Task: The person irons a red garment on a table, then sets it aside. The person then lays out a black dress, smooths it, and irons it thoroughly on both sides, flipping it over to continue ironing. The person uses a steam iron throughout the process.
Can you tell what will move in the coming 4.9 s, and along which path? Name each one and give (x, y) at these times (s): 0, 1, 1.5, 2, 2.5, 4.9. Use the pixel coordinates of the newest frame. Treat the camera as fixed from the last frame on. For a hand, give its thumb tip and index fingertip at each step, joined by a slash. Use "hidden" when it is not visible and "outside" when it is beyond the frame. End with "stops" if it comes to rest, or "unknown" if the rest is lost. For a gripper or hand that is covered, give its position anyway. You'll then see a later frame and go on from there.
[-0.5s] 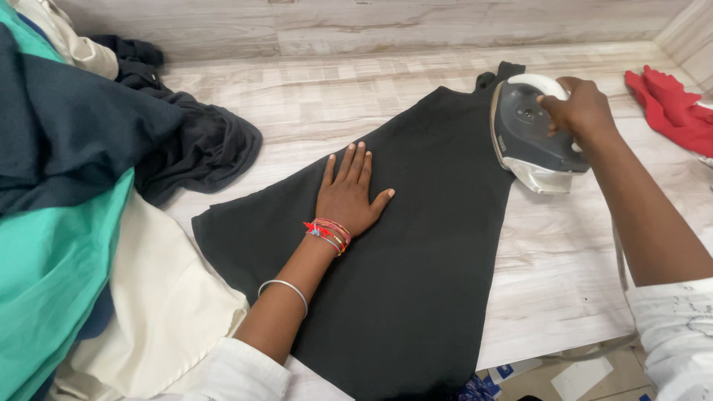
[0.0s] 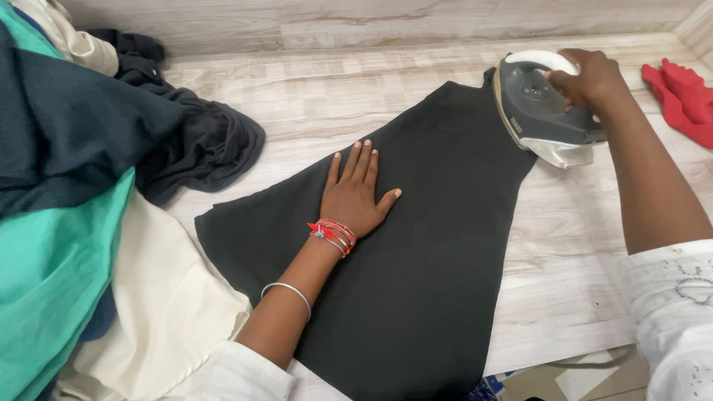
grey and white steam iron: (546, 107) (541, 127) (477, 182) (483, 208) (486, 242) (604, 212)
left hand: (398, 191)/(372, 149) (399, 193)/(373, 152) (392, 188)/(369, 151) (362, 183)/(357, 152) (360, 183)/(356, 150) (258, 172)/(273, 157)
right hand: (551, 77)/(559, 63) (546, 100)/(557, 64) (467, 163)/(476, 123) (476, 194)/(478, 151) (485, 237)/(470, 187) (548, 39)/(538, 6)

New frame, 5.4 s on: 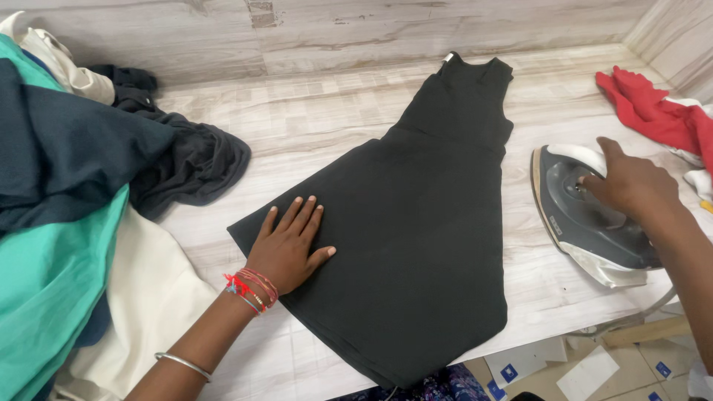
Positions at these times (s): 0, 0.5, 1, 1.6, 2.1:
grey and white steam iron: (590, 214) (540, 168) (454, 205) (447, 174) (451, 148)
left hand: (334, 248)/(321, 203) (387, 224)/(354, 179) (361, 214)/(339, 174) (357, 217)/(337, 177) (355, 218)/(338, 177)
right hand: (576, 184)/(597, 144) (551, 158)/(554, 108) (443, 178)/(435, 144) (438, 146)/(432, 118) (443, 119)/(445, 93)

